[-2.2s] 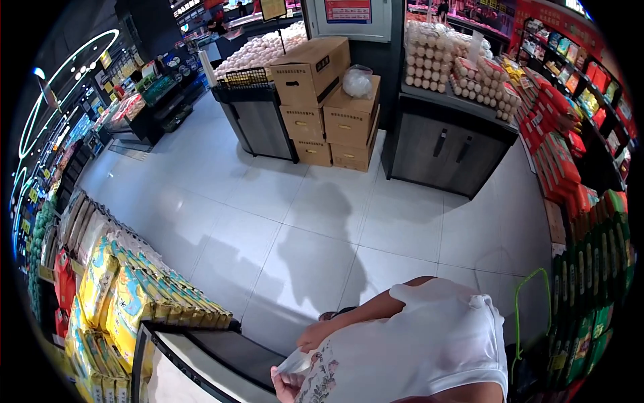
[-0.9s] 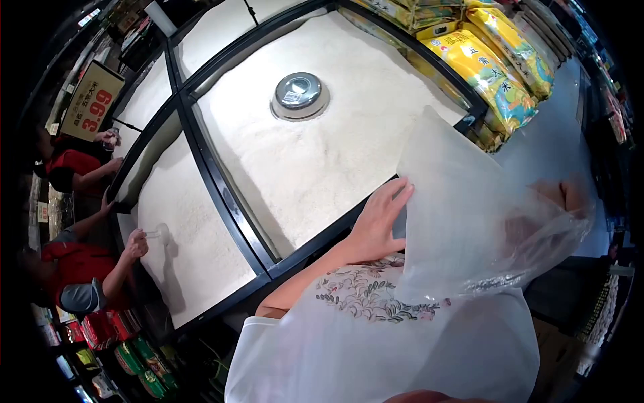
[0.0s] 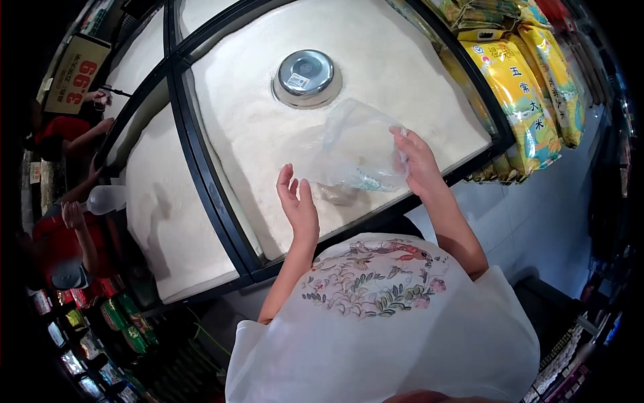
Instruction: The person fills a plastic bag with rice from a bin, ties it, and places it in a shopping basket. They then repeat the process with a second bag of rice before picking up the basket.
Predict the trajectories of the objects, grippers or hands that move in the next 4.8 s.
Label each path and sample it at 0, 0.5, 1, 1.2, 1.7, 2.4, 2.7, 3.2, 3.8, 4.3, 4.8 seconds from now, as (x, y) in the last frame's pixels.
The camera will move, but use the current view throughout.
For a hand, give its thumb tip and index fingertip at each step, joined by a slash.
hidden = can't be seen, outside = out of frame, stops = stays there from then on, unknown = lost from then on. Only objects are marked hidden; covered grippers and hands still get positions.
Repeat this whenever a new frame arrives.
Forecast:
clear plastic bag: (354, 149) (341, 157) (342, 167) (339, 172) (340, 164) (339, 163) (340, 162) (345, 168) (360, 176) (352, 180) (337, 190)
left hand: (306, 182)/(297, 170) (344, 162)/(342, 164) (353, 160)/(350, 155) (352, 164)/(351, 159) (337, 156)/(357, 150) (343, 161)/(366, 152) (343, 161)/(365, 152) (344, 169)/(340, 160) (354, 184)/(354, 170) (344, 195)/(326, 169) (266, 187)/(266, 177)
right hand: (399, 134)/(390, 132) (392, 135)/(385, 133) (392, 169)/(390, 162) (390, 172)/(387, 167) (391, 147)/(385, 142) (391, 144)/(385, 139) (392, 145)/(386, 140) (394, 147)/(388, 142) (394, 154)/(392, 147) (393, 179)/(400, 162) (395, 184)/(384, 177)

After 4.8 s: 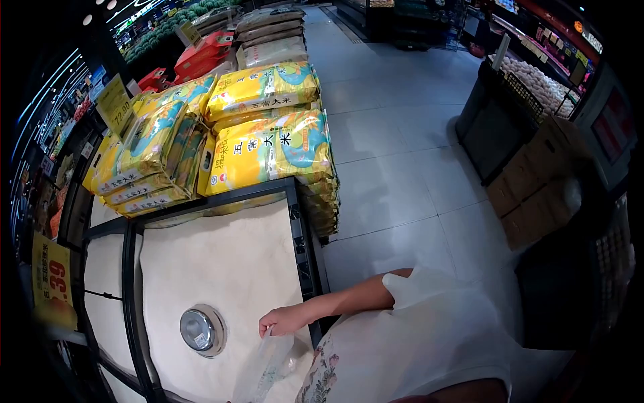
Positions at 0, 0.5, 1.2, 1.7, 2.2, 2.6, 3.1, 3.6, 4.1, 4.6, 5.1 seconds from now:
clear plastic bag: (270, 369) (239, 337) (250, 330) (240, 337) (247, 342) (249, 341) (247, 344) (248, 343) (254, 334) stops
left hand: outside (189, 376)/(173, 370) (273, 376)/(257, 375) (260, 373)/(268, 372) (238, 384)/(240, 377) (266, 370)/(249, 372) (244, 375)/(242, 373) (262, 376)/(248, 374) (246, 378)/(240, 376) (244, 380)/(240, 378) (254, 379)/(247, 374)
right hand: (273, 335)/(267, 339) (206, 277)/(203, 268) (303, 318)/(302, 312) (278, 330)/(283, 330) (248, 297)/(253, 300) (268, 305)/(257, 293) (267, 313)/(256, 306) (258, 307)/(254, 306) (258, 301)/(255, 300) (257, 307)/(253, 306) (259, 310)/(253, 309)

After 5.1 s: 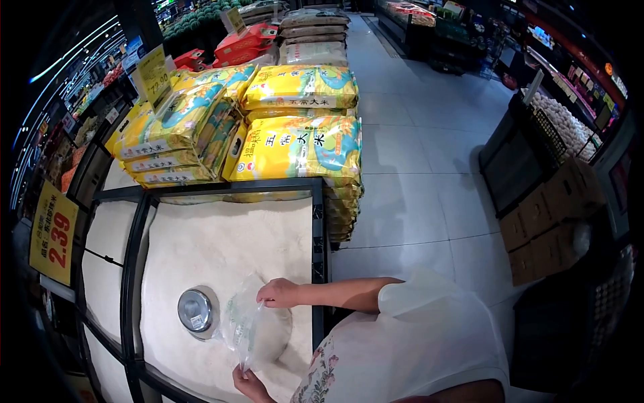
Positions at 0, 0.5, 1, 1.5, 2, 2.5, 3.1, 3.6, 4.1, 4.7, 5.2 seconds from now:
clear plastic bag: (257, 325) (256, 325) (256, 327) (256, 326) (255, 328) (253, 328) (256, 327) (255, 328) (229, 319) (215, 334) (218, 344)
left hand: (245, 369)/(239, 363) (236, 375)/(231, 375) (239, 375)/(244, 375) (235, 385)/(242, 390) (239, 381)/(245, 384) (239, 381)/(243, 385) (240, 374)/(235, 375) (241, 375)/(240, 376) (192, 371)/(195, 370) (156, 398)/(160, 396) (165, 402)/(169, 399)
right hand: (266, 301)/(260, 299) (264, 296)/(263, 294) (263, 296)/(261, 293) (268, 298)/(265, 295) (263, 294)/(260, 290) (272, 307)/(268, 305) (266, 304)/(266, 299) (262, 302)/(268, 299) (228, 270)/(236, 268) (204, 270)/(210, 267) (213, 288)/(216, 285)

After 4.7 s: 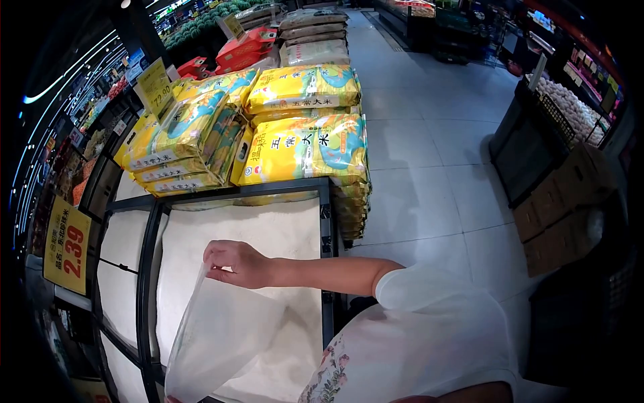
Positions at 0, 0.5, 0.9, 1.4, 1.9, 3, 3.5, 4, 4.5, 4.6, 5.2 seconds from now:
clear plastic bag: (223, 334) (226, 344) (233, 341) (229, 352) (224, 362) (281, 352) (276, 357) (284, 353) (280, 352) (280, 358) (309, 354)
left hand: (168, 396)/(172, 394) (176, 400)/(181, 397) (193, 390)/(199, 390) (204, 375)/(183, 365) (211, 366)/(186, 368) (292, 351)/(292, 338) (273, 366)/(271, 355) (278, 355)/(271, 346) (283, 354)/(286, 343) (281, 363)/(286, 352) (302, 360)/(298, 357)
right hand: (211, 273)/(217, 271) (220, 291)/(223, 288) (227, 288)/(229, 286) (219, 319)/(220, 312) (244, 367)/(204, 340) (259, 336)/(244, 340) (290, 353)/(260, 348) (300, 371)/(294, 369) (302, 357)/(296, 355) (304, 360)/(290, 361) (320, 343)/(303, 346)

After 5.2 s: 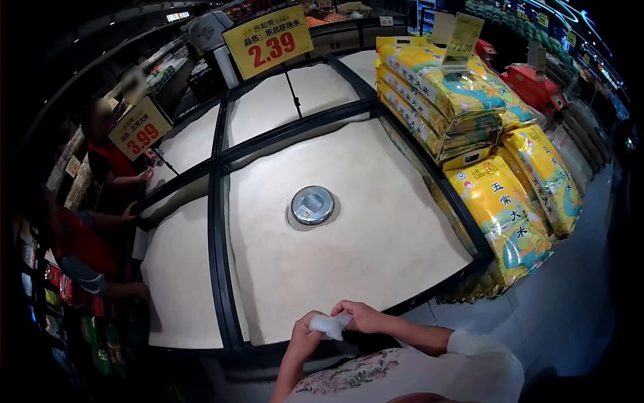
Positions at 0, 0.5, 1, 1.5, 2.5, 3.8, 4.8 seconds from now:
clear plastic bag: (329, 324) outside outside outside outside (123, 363) (153, 375)
left hand: (322, 323)/(324, 318) (287, 402)/(273, 402) outside outside outside (122, 361)/(125, 359) (143, 370)/(149, 369)
right hand: (343, 328)/(334, 315) outside/(272, 398) outside outside outside (127, 352)/(126, 348) (131, 340)/(135, 341)

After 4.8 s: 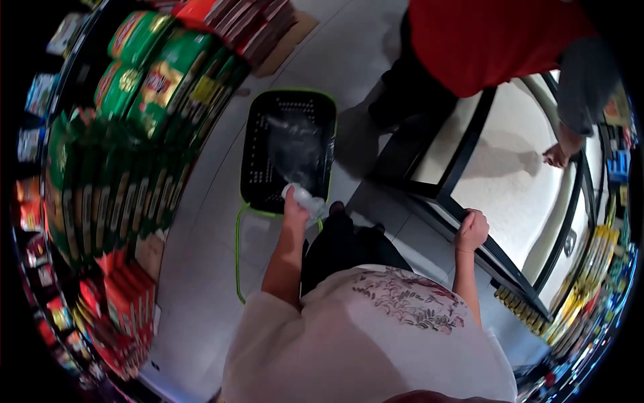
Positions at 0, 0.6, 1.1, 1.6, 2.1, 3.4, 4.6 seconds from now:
clear plastic bag: (307, 203) (294, 188) (292, 193) hidden hidden hidden hidden
black shopping basket with green handle: (288, 151) (288, 151) (288, 151) (289, 156) (288, 157) (303, 207) (320, 280)
left hand: (290, 185)/(299, 184) (268, 173)/(277, 175) (269, 248)/(271, 249) (300, 311)/(296, 310) (291, 327)/(288, 325) (310, 352)/(310, 343) unknown
right hand: (472, 212)/(468, 212) (472, 212)/(468, 210) (469, 214)/(467, 208) (465, 218)/(469, 207) (434, 251)/(441, 243) (336, 342)/(338, 340) (320, 386)/(321, 386)

